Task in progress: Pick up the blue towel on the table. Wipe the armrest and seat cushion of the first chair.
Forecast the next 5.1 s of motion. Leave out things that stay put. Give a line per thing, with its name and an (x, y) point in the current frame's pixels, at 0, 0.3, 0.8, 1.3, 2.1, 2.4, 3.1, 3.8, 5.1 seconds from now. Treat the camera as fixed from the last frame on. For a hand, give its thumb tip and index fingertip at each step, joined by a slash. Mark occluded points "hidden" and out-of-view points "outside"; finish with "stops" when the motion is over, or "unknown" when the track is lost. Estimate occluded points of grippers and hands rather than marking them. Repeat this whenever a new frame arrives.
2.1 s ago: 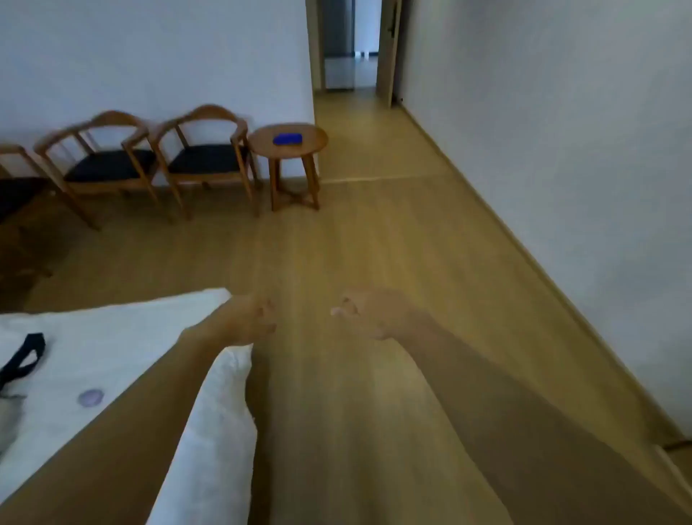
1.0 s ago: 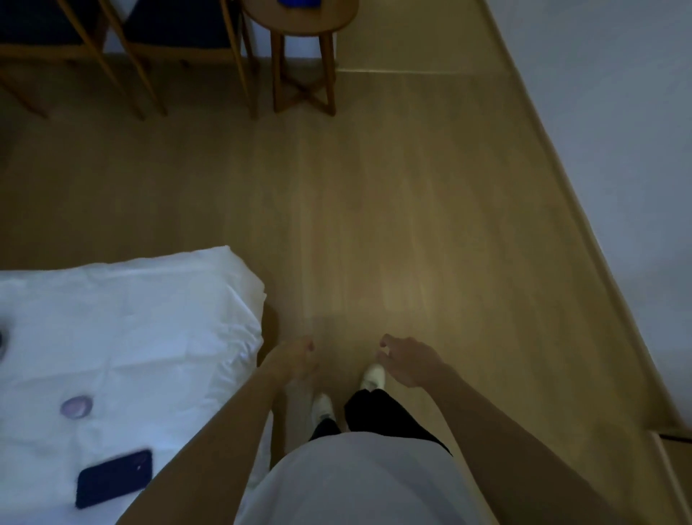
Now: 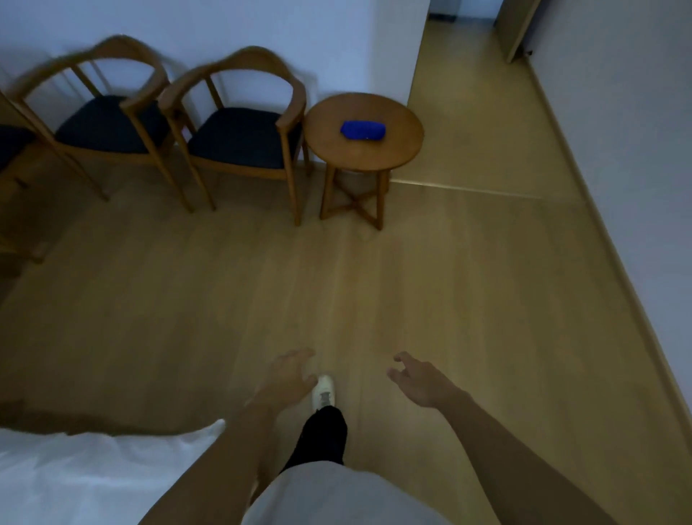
blue towel: (363, 131) (363, 131) (363, 131) (363, 131) (363, 131) (363, 131) (365, 134) (358, 62) outside
left hand: (314, 373)/(310, 348) (324, 278)/(320, 263) (325, 198)/(324, 187) (327, 146)/(325, 143) (349, 97)/(347, 96) (354, 119)/(351, 112) (356, 129)/(354, 126) (347, 58)/(347, 57) outside
right hand: (387, 368)/(395, 361) (371, 282)/(384, 273) (368, 194)/(381, 191) (362, 133)/(371, 133) (374, 91)/(383, 91) (373, 108)/(380, 108) (372, 131)/(374, 128) (367, 61)/(365, 59) outside

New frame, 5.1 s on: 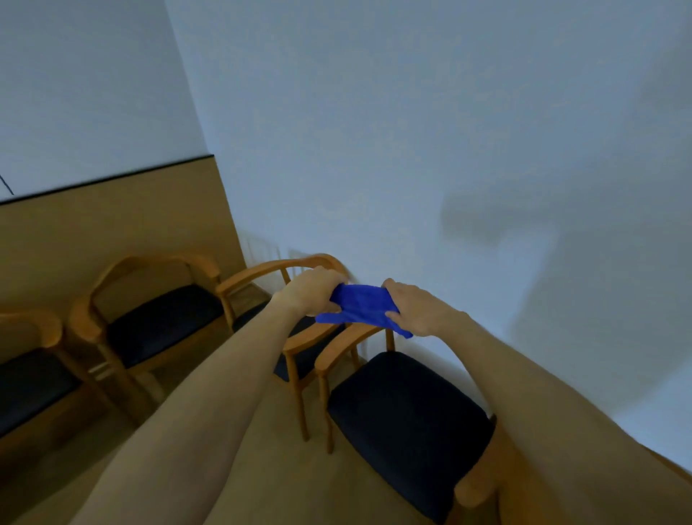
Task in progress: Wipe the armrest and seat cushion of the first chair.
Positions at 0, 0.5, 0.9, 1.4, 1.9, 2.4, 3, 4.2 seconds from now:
blue towel: (363, 305) (356, 280) (337, 317) (321, 341) (312, 335) (318, 335) (319, 341) (330, 354)
left hand: (339, 307)/(341, 299) (339, 278)/(337, 273) (321, 315)/(322, 310) (307, 335)/(311, 330) (318, 328)/(329, 328) (312, 332)/(326, 321) (312, 338)/(316, 332) (329, 330)/(327, 326)
right hand: (386, 311)/(384, 296) (371, 280)/(371, 270) (349, 318)/(351, 308) (329, 347)/(333, 339) (326, 333)/(321, 320) (327, 334)/(330, 319) (323, 336)/(323, 330) (347, 345)/(349, 339)

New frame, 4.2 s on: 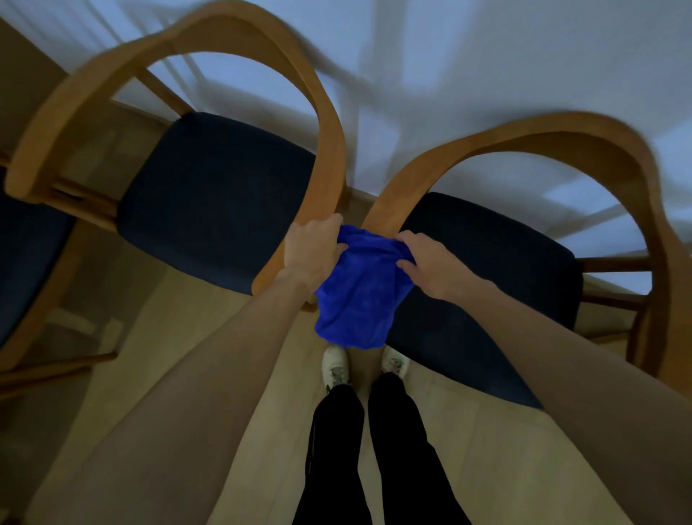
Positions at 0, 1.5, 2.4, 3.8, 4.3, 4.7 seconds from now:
blue towel: (363, 285) (377, 245) (440, 165) (426, 219) (520, 197) (577, 204)
left hand: (346, 239)/(338, 229) (341, 261)/(342, 243) (397, 248)/(370, 199) (389, 277)/(372, 237) (390, 277)/(373, 231) (393, 275)/(375, 229)
right hand: (397, 261)/(392, 242) (353, 273)/(347, 240) (408, 174)/(423, 150) (398, 246)/(395, 202) (482, 217)/(500, 177) (535, 210)/(568, 171)

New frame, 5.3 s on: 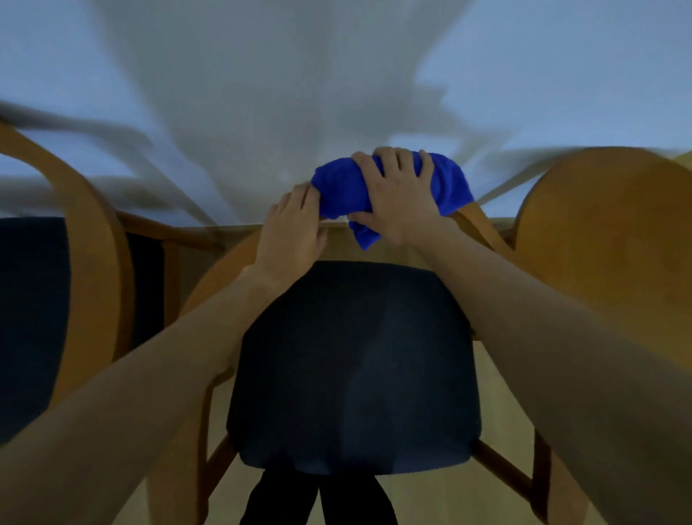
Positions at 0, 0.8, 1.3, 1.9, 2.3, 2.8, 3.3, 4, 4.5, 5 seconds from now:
blue towel: (389, 192) (515, 277) (561, 373) (563, 497) (568, 441) (543, 313) (469, 221) (297, 217) (215, 296) (185, 450)
left hand: (320, 228)/(316, 198) (401, 234)/(420, 183) (465, 293)/(499, 261) (464, 380)/(499, 356) (468, 377)/(497, 350) (455, 305)/(470, 268) (400, 237)/(399, 192) (254, 298)/(240, 256) (188, 434)/(153, 389) outside/(136, 524)
right hand: (349, 214)/(359, 158) (488, 277)/(525, 243) (527, 366)/(594, 351) (534, 476)/(604, 488) (540, 406)/(605, 417) (510, 294)/(562, 276) (442, 219)/(467, 181) (268, 254)/(248, 213) (223, 341)/(160, 324) (176, 519)/(136, 517)

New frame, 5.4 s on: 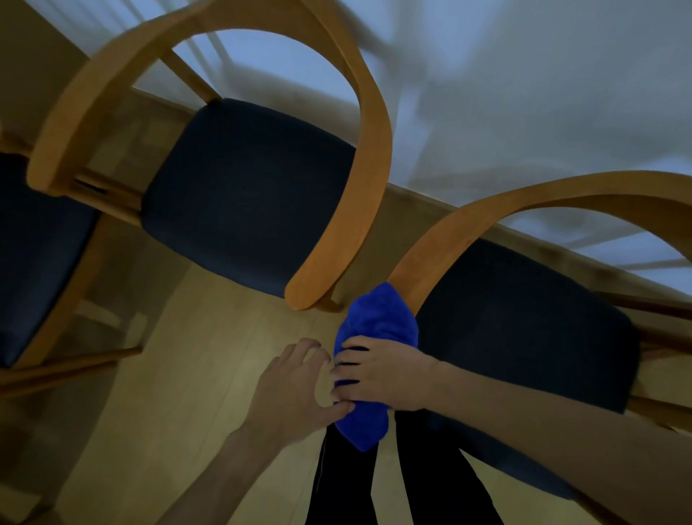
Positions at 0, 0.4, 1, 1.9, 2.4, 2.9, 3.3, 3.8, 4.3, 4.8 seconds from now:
blue towel: (374, 363) (408, 286) (556, 192) outside outside outside outside outside outside outside
left hand: (354, 402)/(335, 358) (370, 378)/(343, 319) (457, 287)/(428, 242) outside outside outside outside outside outside outside
right hand: (371, 394)/(336, 392) (411, 332)/(358, 299) (524, 221)/(506, 186) outside outside outside outside outside outside outside

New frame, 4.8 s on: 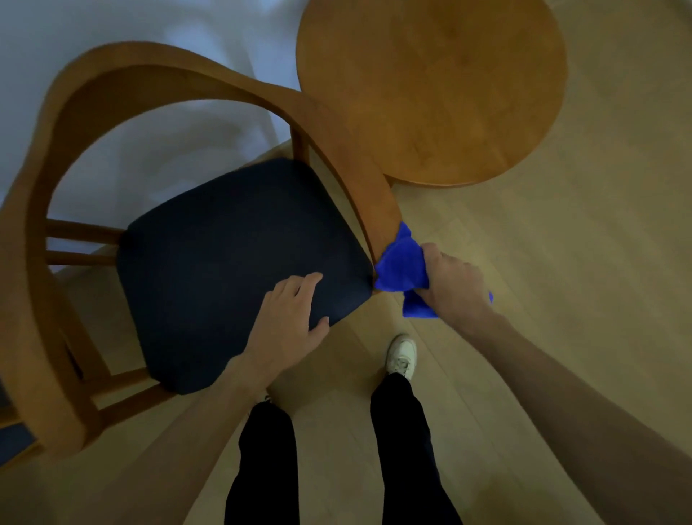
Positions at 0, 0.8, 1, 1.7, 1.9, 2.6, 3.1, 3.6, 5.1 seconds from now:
blue towel: (413, 275) (253, 358) (157, 418) (52, 446) (60, 438) (59, 443) (91, 430) (102, 381) (75, 393)
left hand: (327, 316)/(318, 273) (211, 436)/(183, 402) (145, 489)/(118, 460) outside outside outside outside/(32, 503) (43, 445)/outside (77, 419)/(11, 412)
right hand: (417, 276)/(427, 256) (243, 375)/(248, 332) (148, 441)/(161, 387) (43, 474)/(49, 400) (57, 458)/(61, 391) (56, 468)/(57, 389) (85, 429)/(84, 403) (93, 397)/(94, 354) (68, 349)/(62, 377)

